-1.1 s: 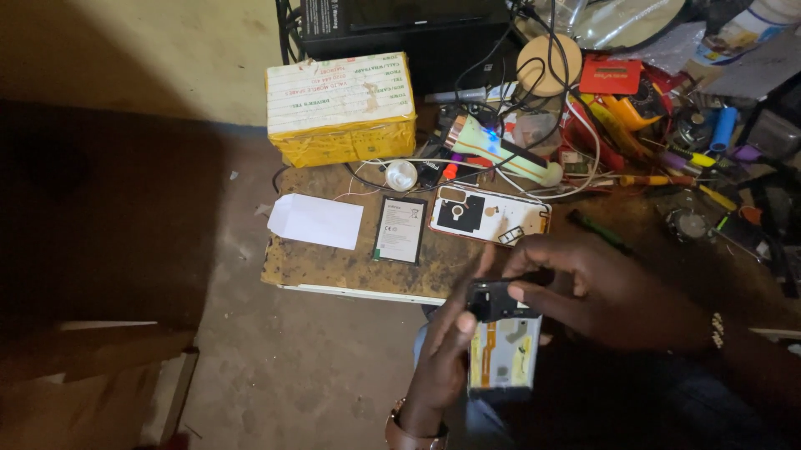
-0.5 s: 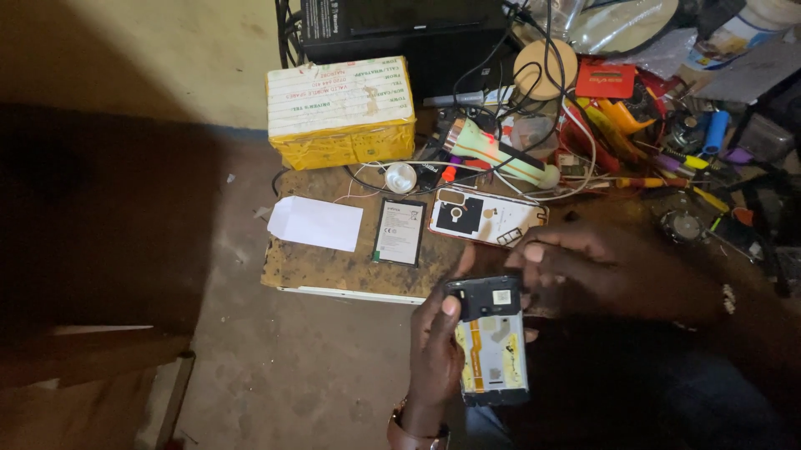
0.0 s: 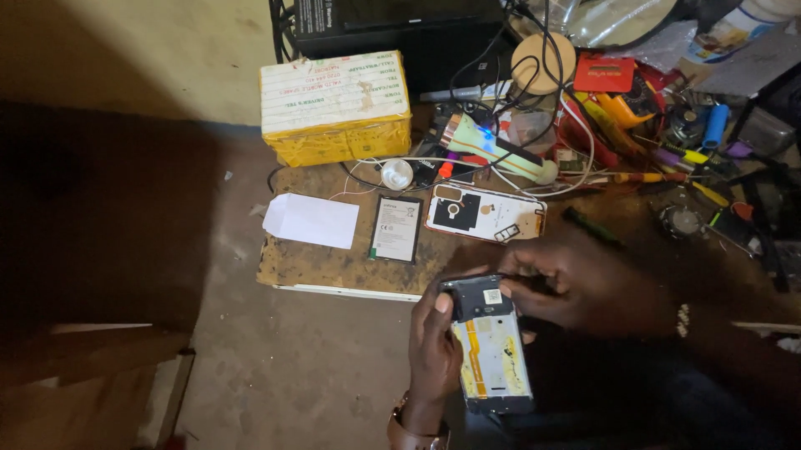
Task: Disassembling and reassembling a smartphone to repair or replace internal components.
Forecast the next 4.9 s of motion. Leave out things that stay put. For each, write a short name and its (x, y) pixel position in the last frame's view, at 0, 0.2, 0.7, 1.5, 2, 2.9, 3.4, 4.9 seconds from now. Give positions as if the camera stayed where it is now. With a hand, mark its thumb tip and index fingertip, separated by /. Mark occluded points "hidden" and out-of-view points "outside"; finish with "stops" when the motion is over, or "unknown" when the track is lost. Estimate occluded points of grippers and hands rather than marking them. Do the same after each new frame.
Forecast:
opened smartphone body: (489, 344) (486, 343) (484, 341) (484, 347) (428, 324) (456, 336) (458, 338) (491, 354)
green and black screwdriver: (591, 228) (591, 228) (591, 228) (591, 228) (600, 236) (567, 185) (561, 195) (519, 251)
left hand: (449, 298)/(475, 270) (445, 294)/(465, 291) (445, 294)/(464, 293) (466, 297)/(471, 263) (404, 276)/(398, 245) (444, 285)/(445, 255) (446, 286)/(446, 255) (486, 302)/(497, 244)
right hand: (504, 294)/(509, 299) (496, 290)/(501, 299) (491, 306)/(507, 316) (489, 282)/(470, 279) (579, 226)/(604, 220) (565, 198)/(565, 162) (556, 204)/(552, 169) (517, 256)/(513, 230)

